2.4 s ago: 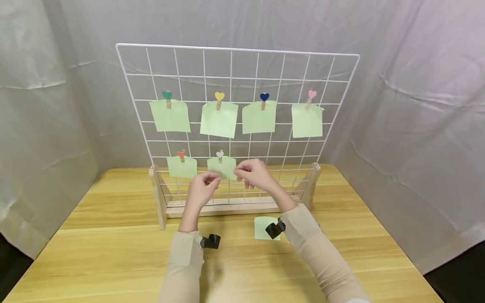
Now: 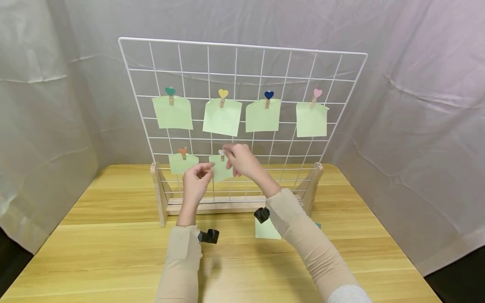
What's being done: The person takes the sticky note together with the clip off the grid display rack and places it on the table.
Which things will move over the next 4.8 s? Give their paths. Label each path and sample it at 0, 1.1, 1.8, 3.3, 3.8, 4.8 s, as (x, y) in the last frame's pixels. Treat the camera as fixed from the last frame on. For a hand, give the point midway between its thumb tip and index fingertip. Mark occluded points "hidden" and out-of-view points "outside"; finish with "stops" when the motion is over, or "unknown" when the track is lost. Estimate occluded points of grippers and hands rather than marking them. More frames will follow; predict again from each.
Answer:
light green sticky note: (221, 168) (222, 169) (223, 169) (226, 177) (227, 180) (228, 193)
white heart clothespin: (222, 154) (222, 154) (223, 152) (228, 156) (234, 159) (240, 177)
left hand: (215, 168) (215, 168) (215, 168) (215, 176) (217, 181) (218, 193)
right hand: (223, 149) (223, 151) (224, 147) (232, 154) (238, 156) (243, 174)

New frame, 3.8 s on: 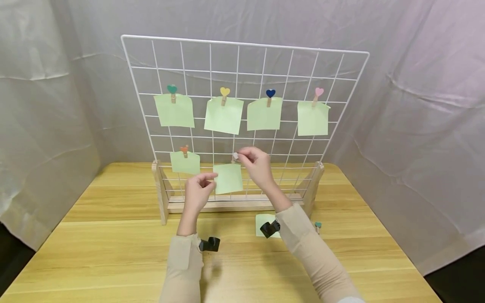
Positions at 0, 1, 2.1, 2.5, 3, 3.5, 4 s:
light green sticky note: (228, 178) (229, 191) (232, 200) (232, 205) (233, 212) (235, 216) (236, 220)
white heart clothespin: (235, 157) (241, 176) (248, 191) (247, 198) (249, 206) (252, 211) (253, 216)
left hand: (218, 179) (219, 191) (222, 200) (223, 204) (224, 212) (226, 215) (227, 218)
right hand: (240, 155) (244, 172) (250, 187) (250, 194) (252, 202) (254, 208) (255, 212)

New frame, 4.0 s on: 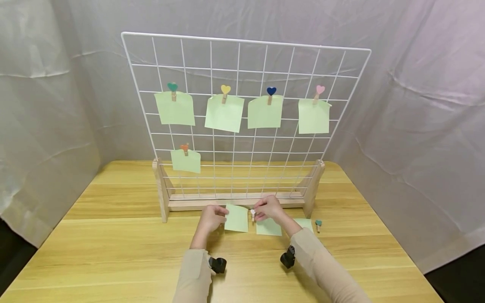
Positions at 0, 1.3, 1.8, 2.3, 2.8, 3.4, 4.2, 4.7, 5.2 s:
left hand: (228, 217) (230, 221) (228, 220) (224, 215) (219, 206) (212, 196) (200, 184) (190, 176) (180, 168)
right hand: (255, 210) (254, 214) (255, 214) (253, 210) (249, 203) (239, 196) (226, 181) (212, 171) (201, 160)

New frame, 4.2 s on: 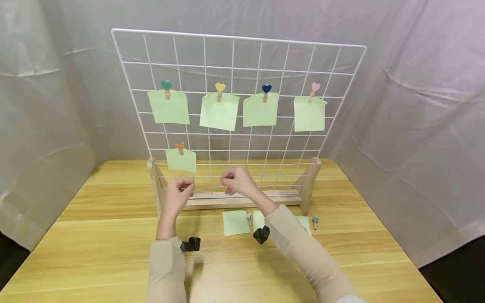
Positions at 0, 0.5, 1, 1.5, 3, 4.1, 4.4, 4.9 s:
left hand: (196, 184) (185, 175) (175, 168) (166, 163) (170, 163) stops
right hand: (222, 180) (208, 170) (196, 159) (187, 152) (181, 149) (180, 149) (182, 149) (184, 148)

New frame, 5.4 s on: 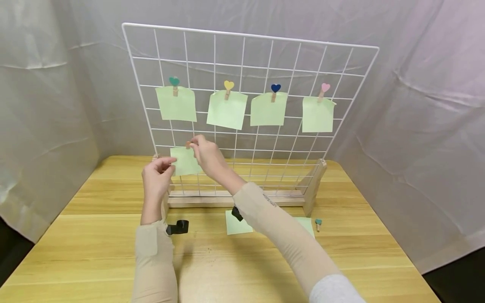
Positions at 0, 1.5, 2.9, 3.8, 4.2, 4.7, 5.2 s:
light green sticky note: (186, 162) (193, 179) (199, 200) (204, 212) (204, 215) stops
orange heart clothespin: (189, 145) (206, 163) (215, 186) (219, 200) (220, 207) (221, 215) (221, 217)
left hand: (176, 163) (183, 180) (189, 200) (194, 211) (195, 213) (195, 214) (196, 217)
right hand: (192, 143) (209, 161) (218, 183) (222, 195) (222, 202) (223, 208) (223, 212)

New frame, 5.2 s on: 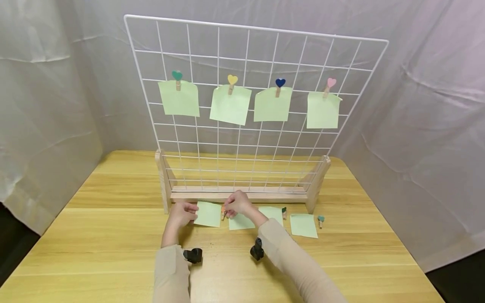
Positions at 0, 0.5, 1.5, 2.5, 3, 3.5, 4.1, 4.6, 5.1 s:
left hand: (199, 213) (197, 215) (198, 202) (193, 175) (192, 165) (191, 150) (190, 137) (186, 122) (174, 115)
right hand: (225, 208) (225, 210) (226, 200) (219, 180) (209, 170) (204, 155) (201, 144) (198, 130) (198, 112)

